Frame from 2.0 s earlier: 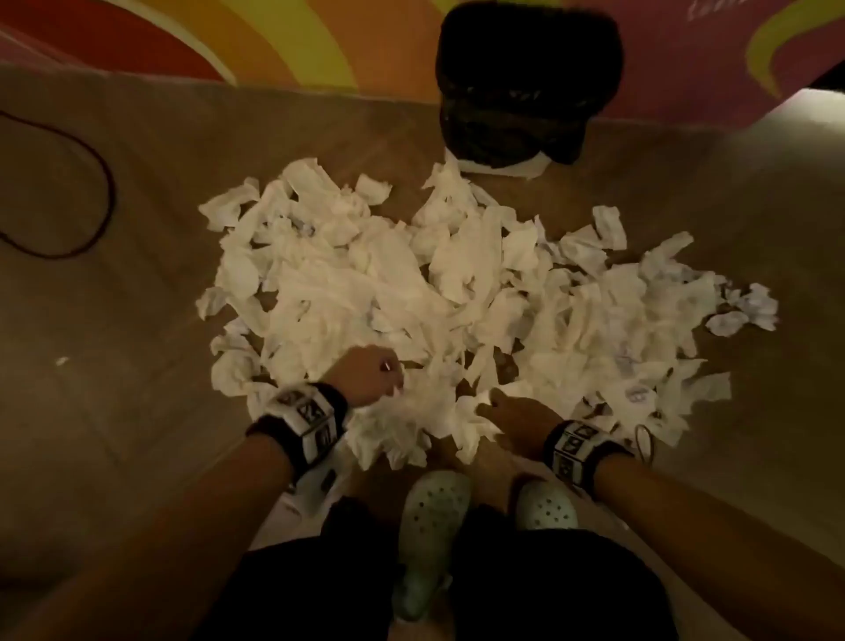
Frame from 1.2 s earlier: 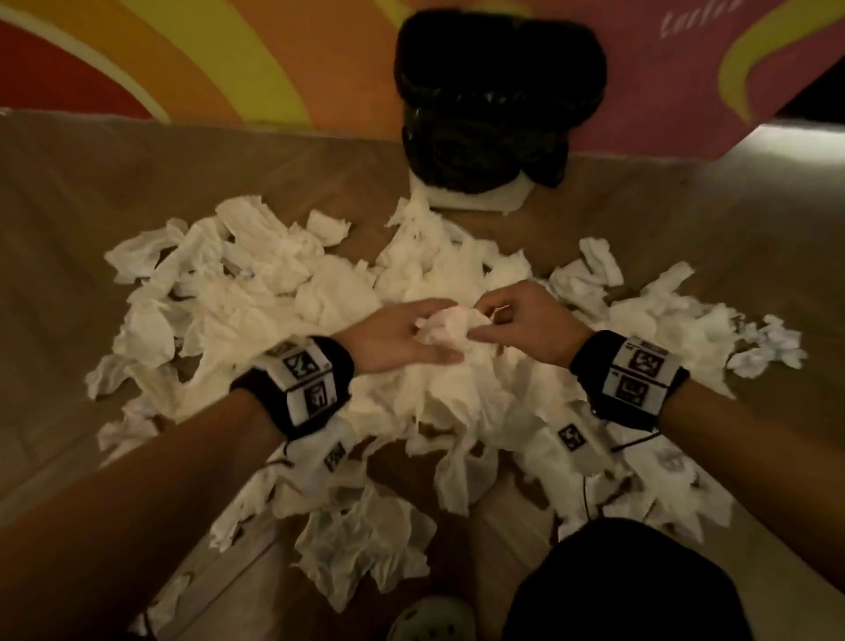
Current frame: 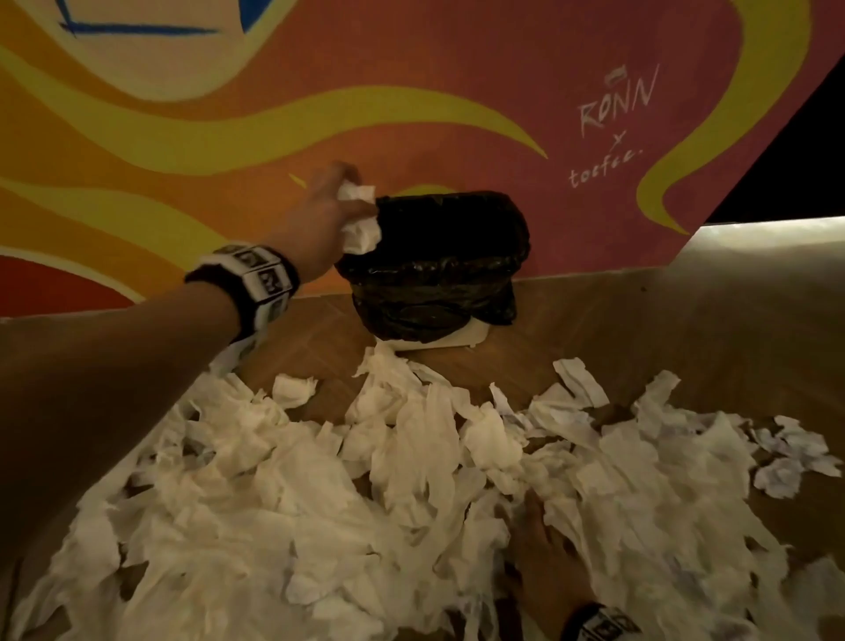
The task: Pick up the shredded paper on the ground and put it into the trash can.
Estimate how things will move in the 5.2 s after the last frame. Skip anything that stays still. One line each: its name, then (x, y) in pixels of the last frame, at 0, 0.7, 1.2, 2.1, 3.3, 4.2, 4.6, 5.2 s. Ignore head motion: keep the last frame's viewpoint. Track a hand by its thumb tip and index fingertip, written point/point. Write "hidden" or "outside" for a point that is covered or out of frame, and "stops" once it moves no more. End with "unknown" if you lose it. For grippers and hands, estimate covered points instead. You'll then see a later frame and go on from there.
small crumpled white paper piece: hidden (542, 470) (542, 470) (531, 500) (503, 254) (457, 255) stops
crumpled white paper strips: hidden hidden hidden hidden hidden (243, 632) outside outside
left hand: (343, 228)/(369, 206) (377, 460)/(386, 458) (381, 538)/(389, 494) (327, 559)/(356, 533) (387, 273)/(391, 265) (252, 550)/(261, 543) outside outside
right hand: (492, 562)/(498, 494) (487, 566)/(502, 500) (486, 567)/(502, 500) (512, 549)/(514, 542) (514, 233)/(499, 231) (443, 581)/(447, 596) outside outside

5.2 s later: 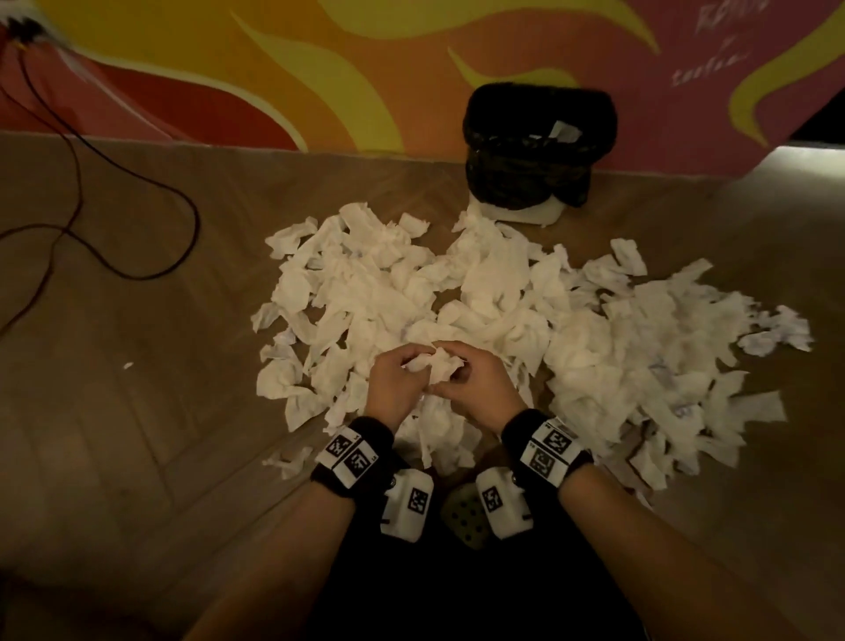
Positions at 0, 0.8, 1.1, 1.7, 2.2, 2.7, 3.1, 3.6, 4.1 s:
crumpled white paper strips: (436, 365) (482, 335) (524, 238) (542, 129) (532, 128) stops
crumpled white paper wad: hidden hidden hidden hidden (494, 269) (485, 280) (497, 238) (483, 239) (491, 232)
left hand: (434, 369)/(439, 355) (483, 312)/(493, 306) (480, 230)/(493, 230) (449, 215)/(452, 220) (405, 292)/(397, 257) (393, 285)/(397, 273) (485, 236)/(482, 226) (475, 240)/(480, 235) (490, 224)/(491, 203)
right hand: (424, 389)/(430, 350) (486, 340)/(483, 299) (541, 242)/(527, 222) (555, 126)/(567, 104) (505, 275)/(507, 254) (511, 278)/(502, 274) (500, 243)/(497, 236) (480, 259)/(480, 213) (490, 230)/(488, 224)

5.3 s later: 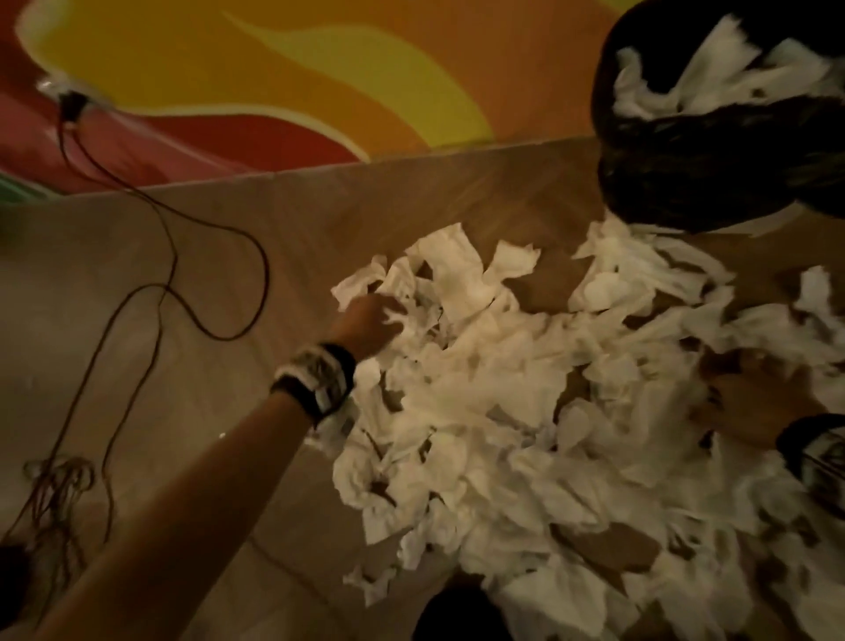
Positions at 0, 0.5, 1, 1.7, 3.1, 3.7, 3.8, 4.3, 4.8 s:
bunch of white paper shreds: (404, 291) (404, 291) (407, 329) outside outside stops
large bunch of white paper shreds: (561, 597) (561, 597) (561, 597) (561, 597) (561, 597) (561, 597) (561, 597) (587, 604) outside
left hand: (402, 321)/(407, 314) (416, 349)/(393, 325) (423, 341)/(425, 316) (786, 12)/outside (719, 183)/(713, 159) (528, 604)/(533, 605) (512, 627)/(521, 634) (578, 636)/(578, 566) (570, 601)/(572, 582)
right hand: (675, 410)/(700, 351) (689, 408)/(709, 387) (685, 405)/(708, 377) (693, 404)/(712, 348) (680, 398)/(710, 349) (710, 542)/(707, 501) (686, 609)/(690, 552) (713, 605)/(703, 599) outside

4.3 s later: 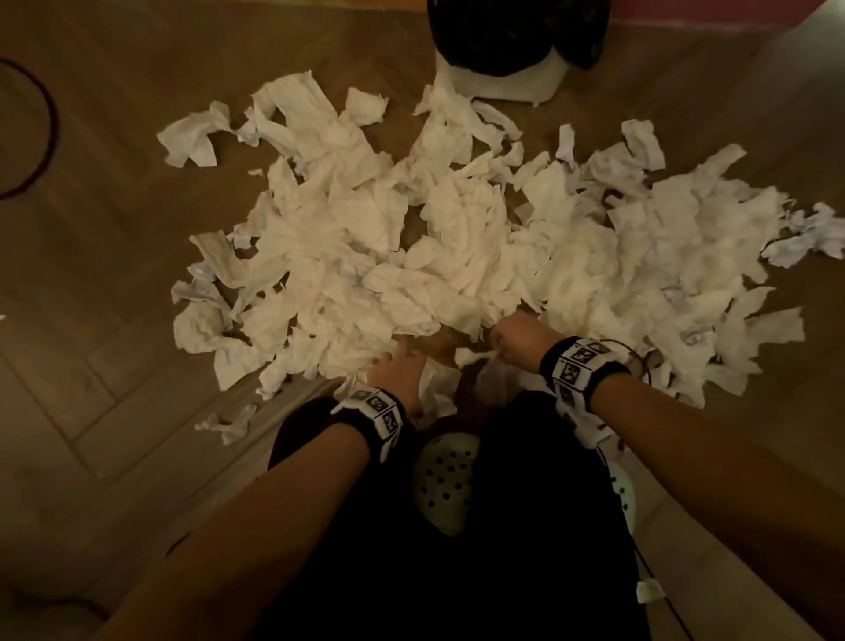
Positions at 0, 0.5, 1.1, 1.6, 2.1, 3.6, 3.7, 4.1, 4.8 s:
large bunch of white paper shreds: (425, 386) (437, 365) (462, 431) (443, 395) (464, 414) outside outside outside outside
left hand: (418, 404)/(418, 360) (410, 352)/(411, 338) (445, 425)/(455, 407) (411, 409)/(410, 380) (414, 422)/(453, 422) outside unknown
right hand: (504, 347)/(499, 350) (515, 354)/(521, 350) (493, 426)/(484, 419) (490, 484)/(520, 369) (490, 468)/(500, 439) (616, 184)/(601, 183) unknown

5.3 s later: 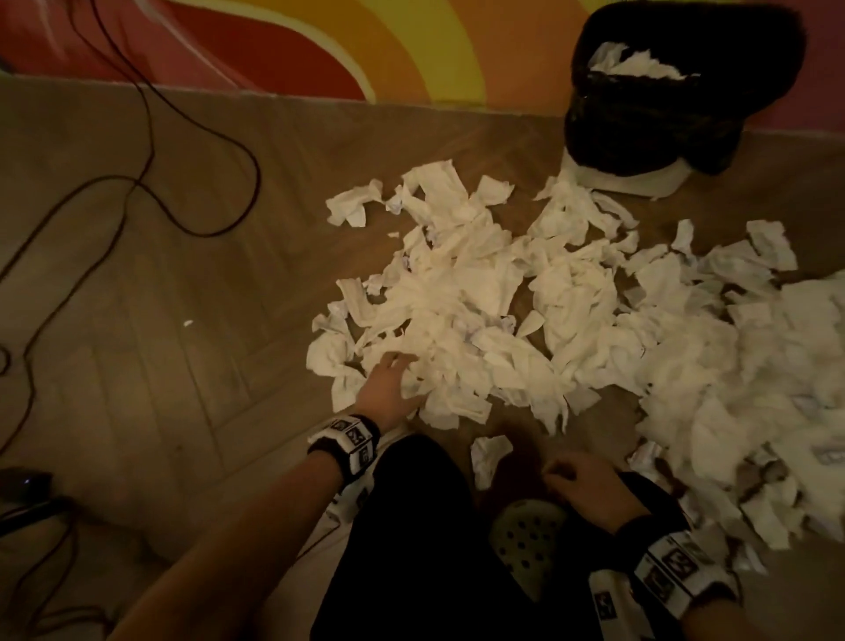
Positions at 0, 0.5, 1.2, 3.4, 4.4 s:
handful of white paper shreds: (442, 390) (458, 379) (554, 379) hidden hidden
left hand: (427, 396)/(417, 357) (442, 383)/(459, 368) (564, 363)/(569, 348) unknown
right hand: (546, 481)/(541, 484) (558, 494)/(554, 495) (552, 375)/(564, 340) unknown

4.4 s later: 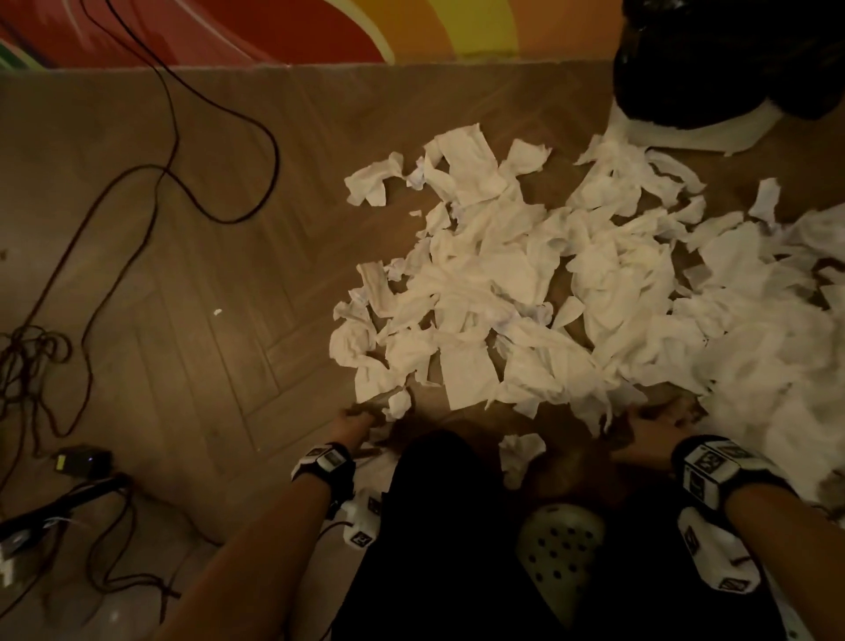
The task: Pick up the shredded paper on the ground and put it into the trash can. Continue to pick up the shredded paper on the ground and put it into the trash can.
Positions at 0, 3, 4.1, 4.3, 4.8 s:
large bunch of torn white paper: (383, 363) hidden outside outside outside

